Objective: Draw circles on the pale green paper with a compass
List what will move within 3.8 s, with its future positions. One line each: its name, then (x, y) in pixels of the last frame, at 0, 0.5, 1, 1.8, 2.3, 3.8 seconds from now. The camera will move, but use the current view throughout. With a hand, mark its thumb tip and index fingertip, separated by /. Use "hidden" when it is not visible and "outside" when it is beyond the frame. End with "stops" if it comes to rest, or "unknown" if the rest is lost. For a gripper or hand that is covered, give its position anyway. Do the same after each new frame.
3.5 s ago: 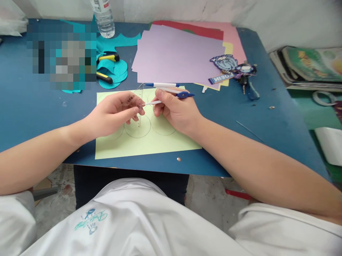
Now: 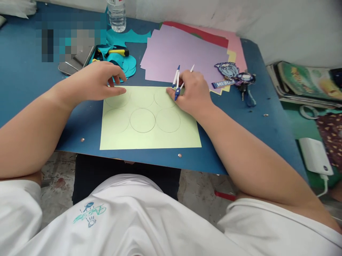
blue and white compass: (178, 83) (176, 84) (176, 85) (174, 85) (169, 97) (172, 95)
pale green sheet with circles: (149, 117) (149, 117) (150, 117) (153, 118) (156, 130) (155, 129)
left hand: (123, 91)/(123, 84) (112, 86)/(113, 77) (100, 90)/(102, 86) (138, 111)/(132, 102) (127, 136)/(141, 120) (122, 138)/(149, 113)
right hand: (167, 90)/(175, 87) (162, 89)/(176, 87) (161, 89)/(177, 86) (162, 91)/(172, 88) (151, 109)/(160, 99) (159, 104)/(157, 97)

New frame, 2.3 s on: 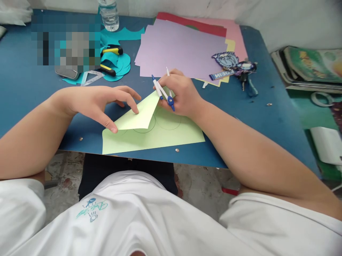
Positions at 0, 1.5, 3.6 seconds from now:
blue and white compass: (164, 93) (167, 91) (170, 84)
pale green sheet with circles: (151, 127) (150, 125) (138, 104)
left hand: (123, 134)/(137, 117) (118, 135)/(144, 110) (119, 79)/(112, 82)
right hand: (147, 106)/(156, 96) (154, 101)/(153, 94) (157, 86)/(157, 85)

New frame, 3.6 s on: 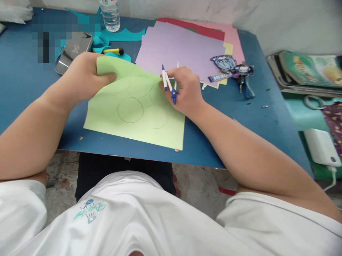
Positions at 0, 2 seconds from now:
pale green sheet with circles: (139, 104) (90, 142)
left hand: (120, 79)/(113, 81) (110, 64)/(106, 46)
right hand: (157, 86)/(157, 86) (163, 72)/(164, 66)

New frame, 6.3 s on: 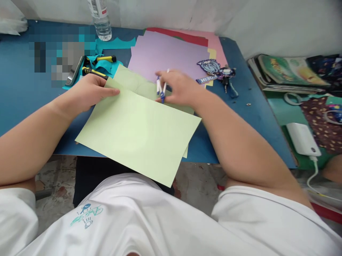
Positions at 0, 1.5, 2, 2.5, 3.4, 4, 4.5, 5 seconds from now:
blue and white compass: (161, 88) (213, 48) (215, 49) (219, 50) hidden hidden (112, 55) (112, 80)
pale green sheet with circles: (143, 85) (133, 33) outside outside (157, 39) (165, 62) stops
blank pale green sheet: hidden hidden hidden (119, 33) (126, 94) (140, 121) (135, 122) (135, 122)
right hand: (154, 104)/(160, 89) (205, 61)/(218, 45) unknown

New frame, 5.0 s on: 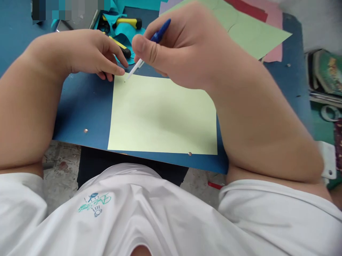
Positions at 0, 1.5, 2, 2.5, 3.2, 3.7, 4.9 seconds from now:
blue and white compass: (147, 50) (136, 63) (135, 74) (132, 71) (126, 70) (123, 71) (115, 73)
left hand: (123, 75)/(124, 71) (121, 83)/(118, 83) (123, 81)/(121, 83) (117, 92)/(118, 90) (113, 90)/(112, 93) (116, 95)/(110, 94) (112, 86)/(107, 79)
right hand: (118, 21)/(156, 68) (134, 32)/(149, 52) (130, 40)/(157, 61) (123, 39)/(158, 65) (115, 37)/(159, 63) (113, 37)/(159, 65) (99, 50)/(122, 64)

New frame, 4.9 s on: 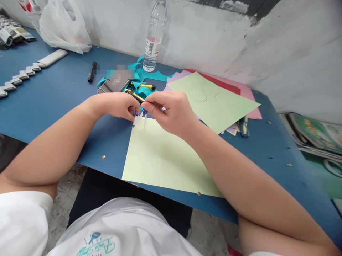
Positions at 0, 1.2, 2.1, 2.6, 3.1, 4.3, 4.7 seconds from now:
blue and white compass: (142, 117) (144, 114) (143, 117) (145, 121) (147, 119) hidden (151, 111)
left hand: (133, 122)/(130, 117) (130, 125)/(131, 118) (129, 126)/(132, 119) (130, 126)/(135, 119) (130, 122)/(135, 118) (131, 123)/(137, 110) (134, 124)/(135, 113)
right hand: (136, 105)/(146, 112) (145, 105)/(151, 112) stops

